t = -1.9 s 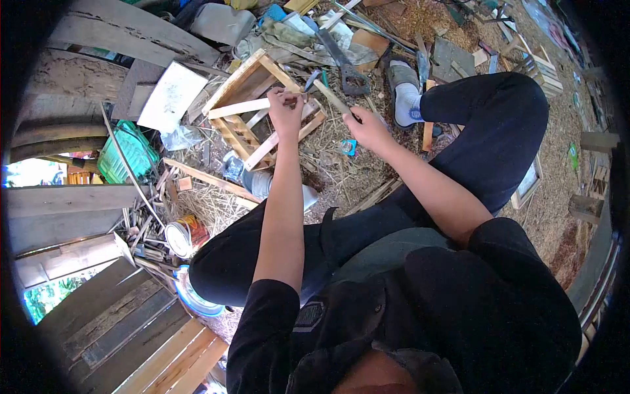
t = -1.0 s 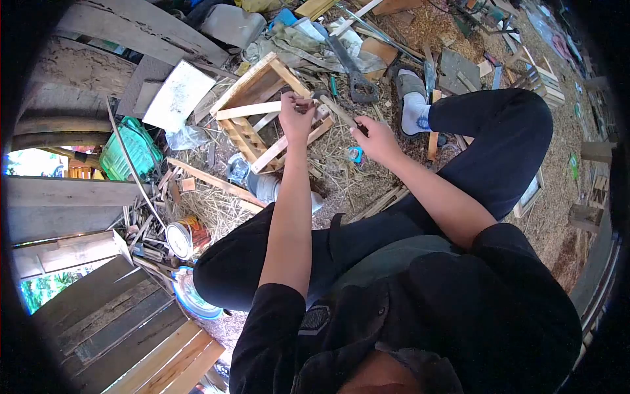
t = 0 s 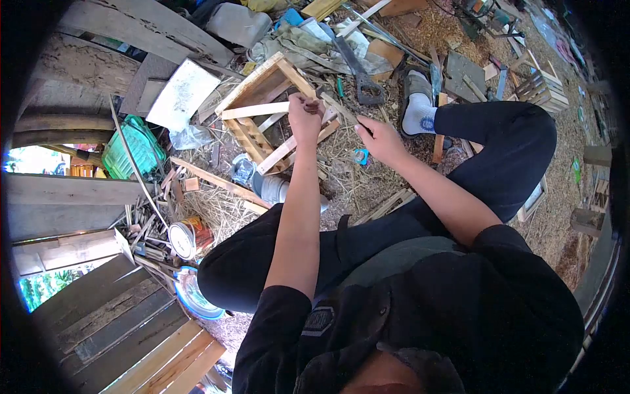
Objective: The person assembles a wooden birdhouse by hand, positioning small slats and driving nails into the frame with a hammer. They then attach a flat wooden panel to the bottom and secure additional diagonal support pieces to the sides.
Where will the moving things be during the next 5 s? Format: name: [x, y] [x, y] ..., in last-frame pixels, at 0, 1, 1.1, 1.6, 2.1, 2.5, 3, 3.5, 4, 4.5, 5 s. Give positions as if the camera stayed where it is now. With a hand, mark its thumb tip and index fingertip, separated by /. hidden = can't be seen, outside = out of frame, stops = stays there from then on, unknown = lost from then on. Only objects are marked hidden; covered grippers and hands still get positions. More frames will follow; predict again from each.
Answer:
wooden-handled hammer: [342, 110] [339, 108] [341, 113] [349, 108] [348, 109] [350, 100] [349, 102] [349, 107] [344, 114] [342, 114] [339, 111]
left hand: [321, 105]/[306, 100] [320, 105]/[306, 101] [320, 105]/[305, 101] [311, 104]/[299, 96] [307, 103]/[280, 89] [307, 104]/[275, 91] [307, 105]/[273, 92] [301, 104]/[271, 94] unknown
right hand: [357, 127]/[356, 118] [358, 126]/[357, 118] [358, 124]/[356, 113] [362, 124]/[362, 113] [359, 128]/[358, 116] [359, 122]/[355, 128] [361, 120]/[360, 130] [361, 125]/[367, 144] [359, 131]/[370, 152] [356, 132]/[369, 145] [357, 130]/[368, 144]

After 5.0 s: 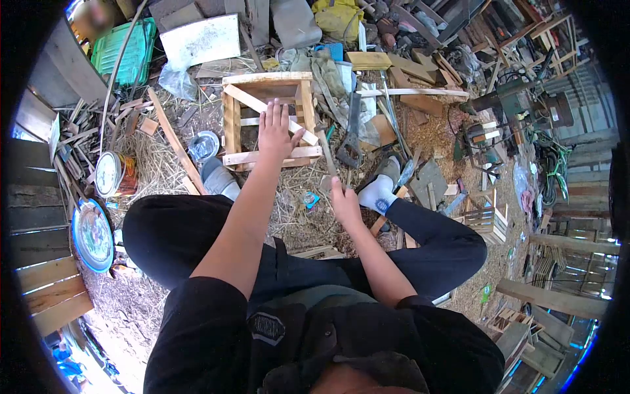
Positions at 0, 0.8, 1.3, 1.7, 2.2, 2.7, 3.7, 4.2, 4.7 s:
wooden-handled hammer: [328, 156] [333, 157] [353, 153] [341, 157] [338, 156] [342, 160] [347, 155] [335, 160] [328, 162]
left hand: [302, 128]/[284, 102] [302, 129]/[283, 104] [303, 129]/[283, 104] [306, 136]/[282, 103] [308, 142]/[284, 103] [303, 129]/[284, 103] [300, 127]/[284, 103] stops
right hand: [333, 180]/[332, 195] [334, 181]/[329, 192] [349, 183]/[341, 196] [343, 179]/[340, 200] [340, 181]/[332, 190] [342, 182]/[333, 189] [345, 177]/[338, 187] [337, 182]/[336, 185] [332, 181]/[330, 197]

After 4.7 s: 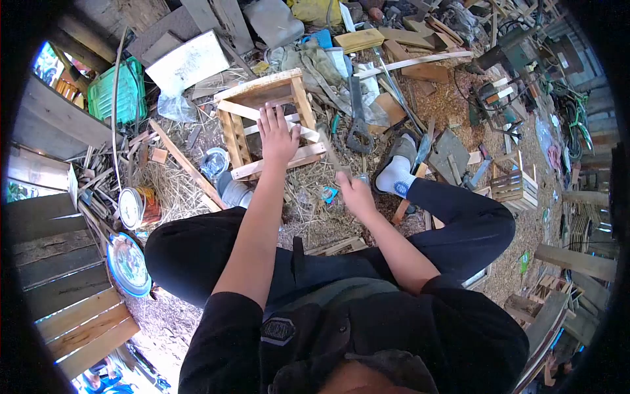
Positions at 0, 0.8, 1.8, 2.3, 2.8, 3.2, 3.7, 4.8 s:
wooden-handled hammer: [333, 157] [317, 143] [265, 171] [255, 165] [266, 149] [252, 114] [264, 116] [269, 115]
small metal nail: hidden hidden hidden hidden [192, 160] [207, 105] [206, 105] [214, 99]
left hand: [297, 124]/[276, 105] [289, 132]/[276, 106] [207, 167]/[205, 165] [208, 166]/[206, 162] [192, 161]/[192, 160] [207, 109]/[206, 105] [204, 108]/[205, 103] [212, 104]/[210, 92]
right hand: [339, 176]/[342, 191] [319, 164]/[321, 183] [269, 195]/[274, 197] [257, 190]/[262, 193] [266, 179]/[269, 182] [251, 143]/[255, 148] [261, 142]/[264, 148] [265, 140]/[270, 147]

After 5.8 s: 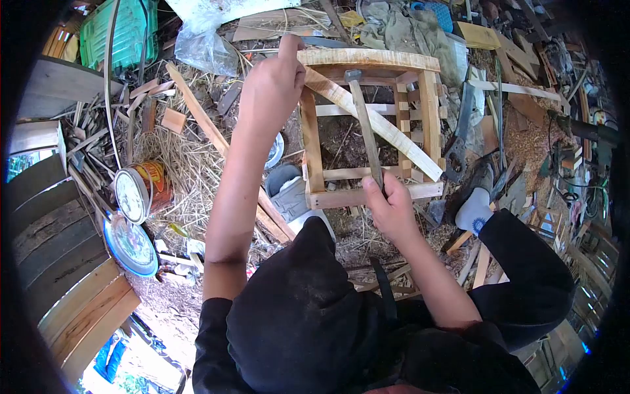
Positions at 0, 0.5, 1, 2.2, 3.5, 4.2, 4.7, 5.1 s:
wooden-handled hammer: [367, 133] [366, 133] [364, 135] [334, 111] [333, 109] [337, 110] [328, 110] [338, 105]
small metal nail: [303, 61] [284, 53] [302, 68] [299, 74] [296, 72] hidden hidden hidden
left hand: [298, 73]/[298, 49] [277, 70]/[277, 49] [295, 72]/[295, 46] [294, 79]/[255, 35] [295, 79]/[260, 40] [317, 93]/[293, 86] [295, 101]/[281, 79] [299, 109]/[283, 77]
right hand: [364, 181]/[368, 193] [361, 180]/[360, 190] [360, 181]/[364, 196] [355, 155]/[347, 161] [350, 155]/[344, 162] [355, 152]/[350, 161] [350, 151]/[349, 155] [354, 152]/[352, 160]

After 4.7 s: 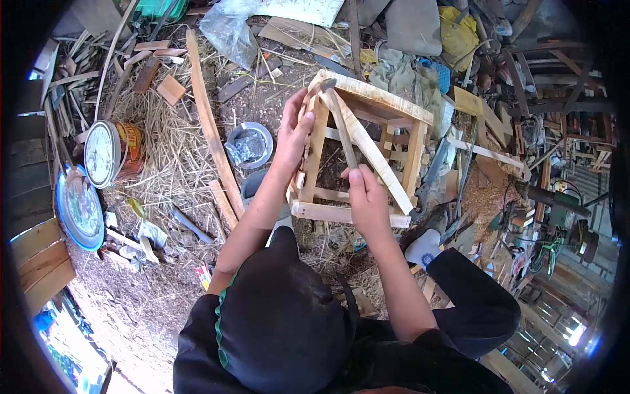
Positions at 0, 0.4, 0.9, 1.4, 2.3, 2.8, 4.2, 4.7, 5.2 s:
wooden-handled hammer: [343, 132] [351, 130] [364, 132] [355, 135] [350, 131] [373, 131] [369, 106] [374, 114] [371, 109]
wooden birdhouse frame: [360, 149] [358, 149] [356, 149] [352, 149] [353, 149] [352, 149] [372, 156] stops
left hand: [314, 114]/[304, 89] [317, 122]/[310, 89] [320, 126]/[316, 89] [317, 126]/[317, 89] [320, 122]/[315, 88] [320, 123]/[315, 90] [315, 125]/[309, 88] stops
right hand: [353, 172]/[347, 176] [355, 174]/[348, 180] [364, 179]/[351, 184] [359, 180]/[347, 186] [356, 173]/[349, 183] [372, 178]/[361, 188] [396, 127]/[404, 130] [405, 131]/[409, 131] [398, 129]/[405, 131]

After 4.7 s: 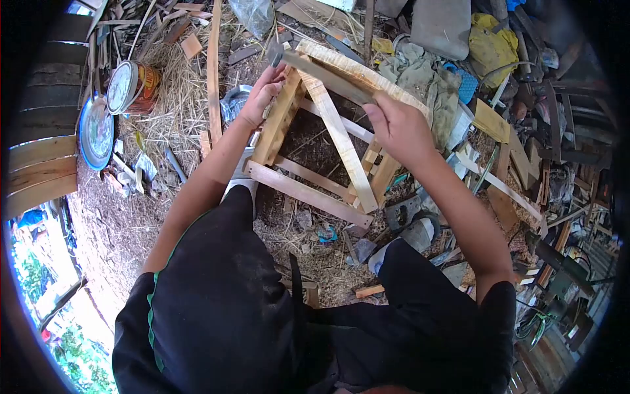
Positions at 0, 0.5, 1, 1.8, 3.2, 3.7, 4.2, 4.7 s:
wooden-handled hammer: [333, 82] [335, 78] [336, 85] [332, 71] [338, 91] [335, 94] [277, 123] [284, 113]
left hand: [278, 86]/[289, 58] [279, 87]/[289, 58] [278, 88]/[289, 60] [279, 88]/[290, 59] [281, 88]/[293, 61] [263, 84]/[271, 69] [245, 115]/[249, 98] [239, 110]/[246, 101]
right hand: [363, 104]/[379, 110] [362, 104]/[377, 112] [360, 101]/[374, 112] [361, 102]/[371, 114] [337, 137]/[352, 137] [336, 139]/[358, 124] [304, 148]/[320, 141] [308, 143]/[323, 139]

